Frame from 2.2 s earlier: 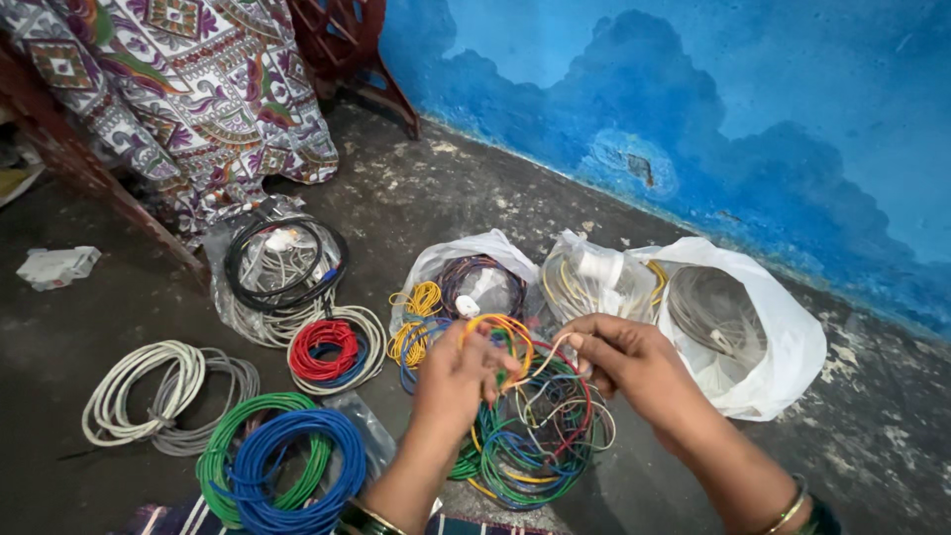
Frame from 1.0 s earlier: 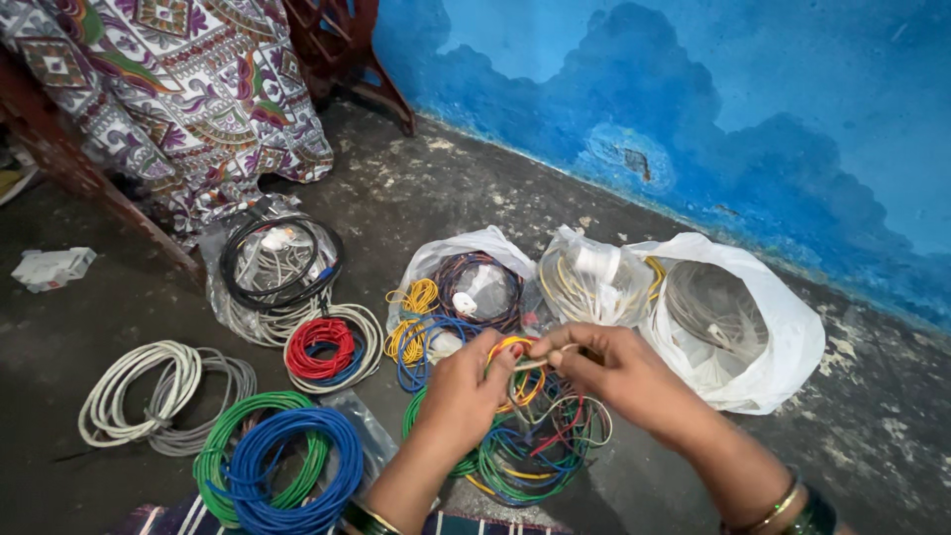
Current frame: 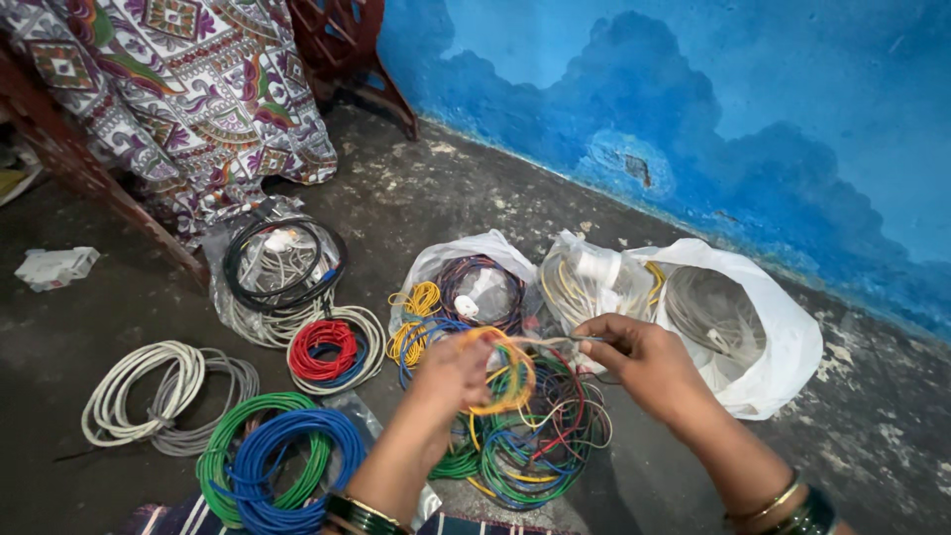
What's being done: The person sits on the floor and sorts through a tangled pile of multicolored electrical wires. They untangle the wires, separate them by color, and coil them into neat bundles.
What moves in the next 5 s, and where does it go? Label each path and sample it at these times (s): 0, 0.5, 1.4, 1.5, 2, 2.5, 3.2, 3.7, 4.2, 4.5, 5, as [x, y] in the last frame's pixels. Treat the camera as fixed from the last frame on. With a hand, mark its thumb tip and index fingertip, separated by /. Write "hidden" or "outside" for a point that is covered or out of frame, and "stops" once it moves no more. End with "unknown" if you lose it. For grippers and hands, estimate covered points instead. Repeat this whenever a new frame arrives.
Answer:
small yellow, green and red wire coil: [501, 372] [402, 339] [508, 374] [494, 376] [423, 322] [465, 352] [520, 346] [516, 294] [434, 244] [469, 197] [487, 236]
thin black wire: [565, 351] [595, 363] [598, 307] [643, 281] [666, 275] [644, 317] [594, 412] [636, 372] [698, 311] [589, 363] [704, 226]
left hand: [487, 341]/[498, 346] [381, 320]/[390, 314] [499, 364]/[501, 371] [491, 359]/[484, 360] [433, 326]/[419, 316] [471, 352]/[454, 350] [517, 325]/[497, 316] [510, 286]/[487, 276] [423, 218]/[428, 231] [458, 163]/[475, 172] [481, 200]/[469, 212]
right hand: [583, 348]/[579, 341] [610, 346]/[607, 340] [617, 303]/[618, 299] [662, 280]/[658, 278] [694, 279]/[692, 275] [548, 417]/[558, 306] [610, 416]/[601, 399] [680, 386]/[649, 360] [771, 337]/[736, 307] [660, 385]/[639, 350] [728, 243]/[729, 230]

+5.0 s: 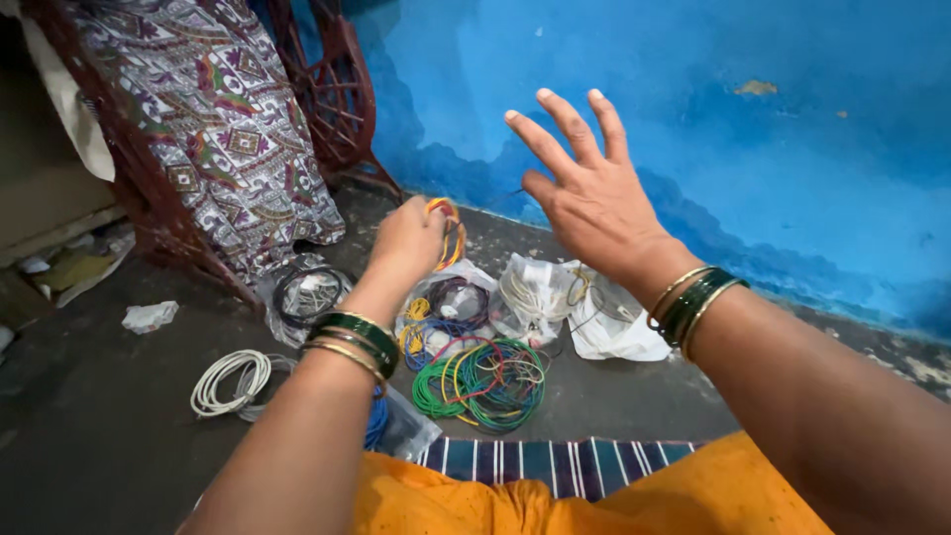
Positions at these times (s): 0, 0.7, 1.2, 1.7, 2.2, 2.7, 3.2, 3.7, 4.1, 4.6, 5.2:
small yellow, green and red wire coil: [444, 233] [397, 263] [460, 257] [443, 270] [458, 290] [475, 332] [490, 347] [485, 344] [467, 344] [476, 340] [475, 345]
thin black wire: [528, 189] [589, 184] [529, 213] [465, 245] [447, 266] [440, 318] [493, 299] [519, 296] [510, 316] [515, 305] [520, 299]
left hand: [437, 210]/[432, 220] [392, 240]/[392, 254] [446, 231]/[456, 246] [430, 245]/[451, 250] [445, 269]/[460, 276] [464, 309]/[481, 321] [484, 334]/[489, 339] [478, 340]/[490, 334] [459, 335]/[466, 330] [471, 337]/[476, 328] [470, 341]/[477, 331]
right hand: [539, 195]/[539, 190] [627, 195]/[622, 193] [493, 234]/[474, 221] [490, 256]/[462, 244] [502, 278]/[467, 258] [507, 319]/[482, 291] [525, 292]/[503, 271] [537, 291]/[529, 283] [510, 320]/[502, 326] [520, 304]/[514, 315] [537, 292]/[526, 298]

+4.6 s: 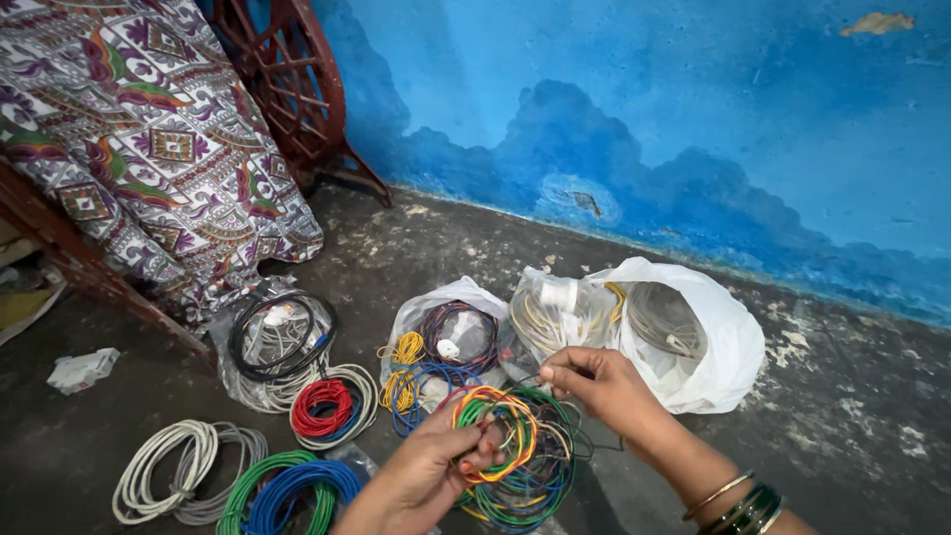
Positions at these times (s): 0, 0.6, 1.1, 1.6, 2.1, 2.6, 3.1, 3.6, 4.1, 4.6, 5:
small yellow, green and red wire coil: [495, 434] [493, 429] [493, 417] [441, 392] [451, 395] [473, 419] [465, 410] [440, 391] [441, 388] [449, 384] [460, 389]
thin black wire: [541, 377] [547, 364] [545, 366] [522, 391] [541, 379] [561, 340] [541, 396] [509, 407] [486, 443] [491, 431] [502, 410]
left hand: [487, 430]/[494, 415] [486, 426]/[494, 410] [483, 405]/[496, 398] [417, 371]/[429, 373] [429, 377]/[432, 383] [450, 392]/[452, 403] [442, 386]/[442, 396] [415, 373]/[418, 385] [421, 377]/[448, 370] [438, 374]/[448, 374] [452, 383]/[457, 380]
right hand: [546, 372]/[540, 383] [567, 353]/[553, 360] [563, 357]/[550, 358] [525, 394]/[509, 388] [549, 372]/[536, 366] [581, 346]/[573, 340] [535, 383]/[534, 390] [520, 403]/[502, 392] [484, 454]/[471, 448] [493, 439]/[483, 445] [499, 436]/[494, 433]

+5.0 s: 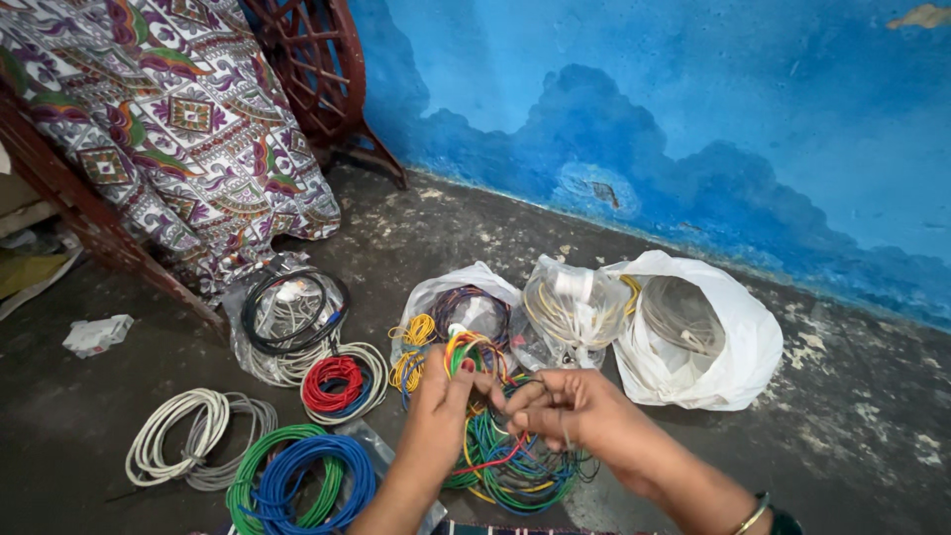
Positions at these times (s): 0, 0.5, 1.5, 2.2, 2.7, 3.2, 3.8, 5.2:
small yellow, green and red wire coil: [475, 372] [494, 390] [500, 416] [495, 412] [516, 441] [514, 443] [515, 440] [500, 414]
thin black wire: [520, 395] [530, 393] [567, 354] [510, 445] [521, 386] [547, 395] [549, 383] [527, 396]
left hand: [468, 365]/[472, 363] [489, 385]/[491, 385] [504, 398]/[508, 402] [485, 394]/[500, 389] [513, 414]/[519, 427] [526, 429]/[528, 430] [514, 408]/[507, 426] [490, 381]/[496, 399]
right hand: [516, 422]/[510, 418] [535, 422]/[535, 412] [578, 336]/[599, 364] [520, 506]/[546, 490] [523, 401]/[520, 376] [552, 405]/[560, 394] [556, 402]/[548, 386] [523, 415]/[531, 396]

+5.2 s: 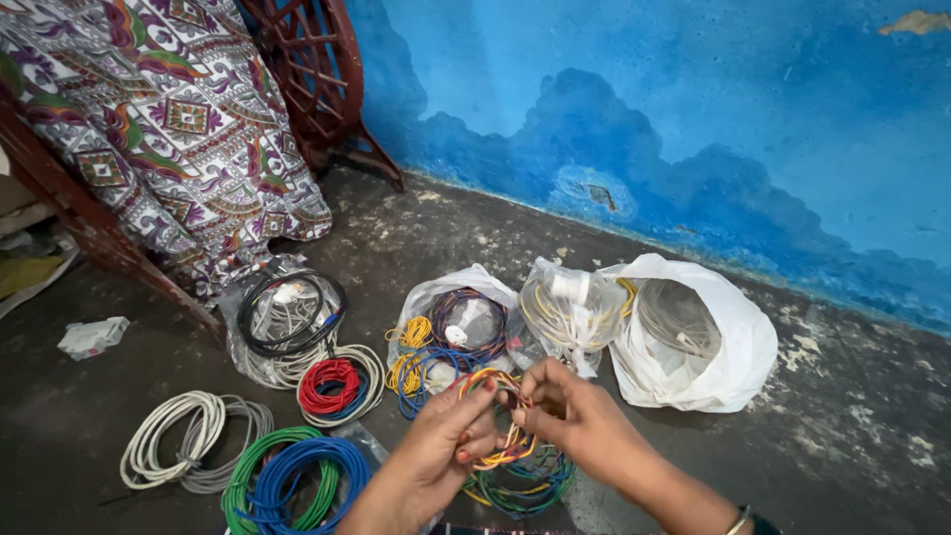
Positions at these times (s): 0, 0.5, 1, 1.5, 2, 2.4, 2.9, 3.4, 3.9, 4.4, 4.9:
small yellow, green and red wire coil: [496, 419] [499, 417] [477, 391] [441, 371] [526, 417] [472, 383] [498, 392] [511, 429] [503, 406] [493, 401] [519, 413]
thin black wire: [523, 401] [520, 391] [531, 384] [542, 376] [554, 369] [545, 371] [535, 373] [525, 376] [515, 366] [494, 362] [525, 370]
left hand: [485, 386]/[491, 404] [490, 391]/[510, 392] [467, 373]/[490, 365] [462, 369]/[465, 350] [526, 401]/[550, 410] [464, 374]/[481, 349] [504, 406]/[483, 373] [490, 375]/[528, 423] [464, 361]/[503, 388] [459, 362]/[488, 389] [486, 374]/[510, 405]
right hand: [518, 420]/[527, 401] [513, 408]/[528, 397] [515, 403]/[503, 379] [488, 521]/[472, 499] [586, 361]/[553, 345] [532, 464]/[521, 438] [532, 461]/[520, 446] [549, 381]/[541, 370] [541, 380]/[530, 371] [519, 391]/[511, 344] [526, 383]/[507, 378]

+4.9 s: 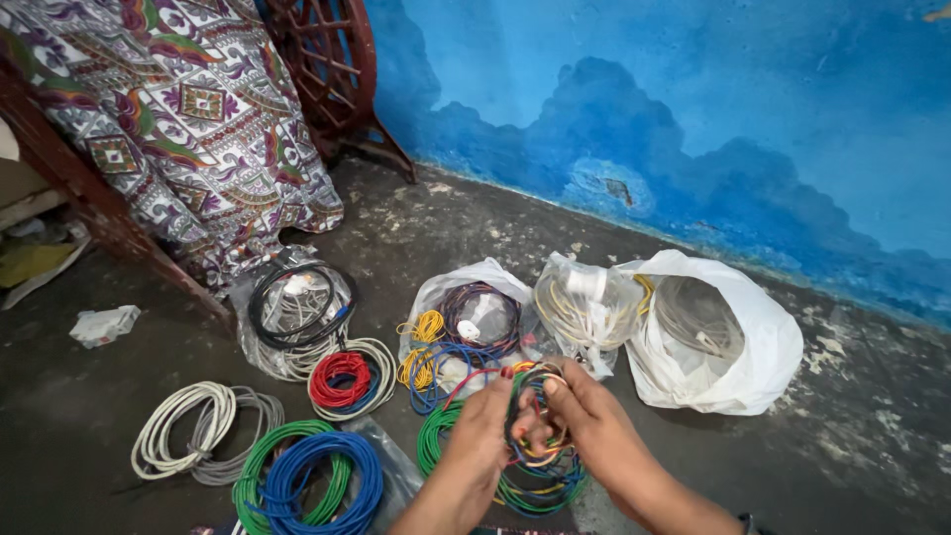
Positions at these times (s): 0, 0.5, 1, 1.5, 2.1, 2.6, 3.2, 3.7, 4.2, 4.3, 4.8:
small yellow, green and red wire coil: [536, 413] [593, 366] [571, 391] [562, 408] [552, 434] [568, 412] [536, 432] [535, 438] [538, 430] [537, 425] [526, 429]
tangled bundle of multicolored wires: [528, 456] [528, 456] [541, 454] [541, 457] [540, 462] [539, 455] [553, 464] [552, 465] stops
thin black wire: [544, 370] [612, 330] [585, 353] hidden hidden hidden hidden hidden hidden hidden hidden
left hand: [503, 373]/[528, 406] [505, 474]/[504, 476] [473, 398]/[488, 388] [491, 400]/[513, 397] [495, 416]/[512, 397] [484, 415]/[496, 388] [534, 413]/[528, 394] [533, 412]/[535, 390] [534, 407]/[511, 386] [535, 421]/[514, 396] [503, 395]/[510, 382]
right hand: [545, 384]/[525, 378] [612, 342]/[598, 341] [589, 366]/[584, 359] [571, 377]/[561, 361] [560, 401]/[551, 387] [573, 381]/[570, 372] [551, 420]/[533, 388] [541, 420]/[534, 393] [549, 406]/[539, 388] [551, 412]/[537, 389] [552, 395]/[545, 371]

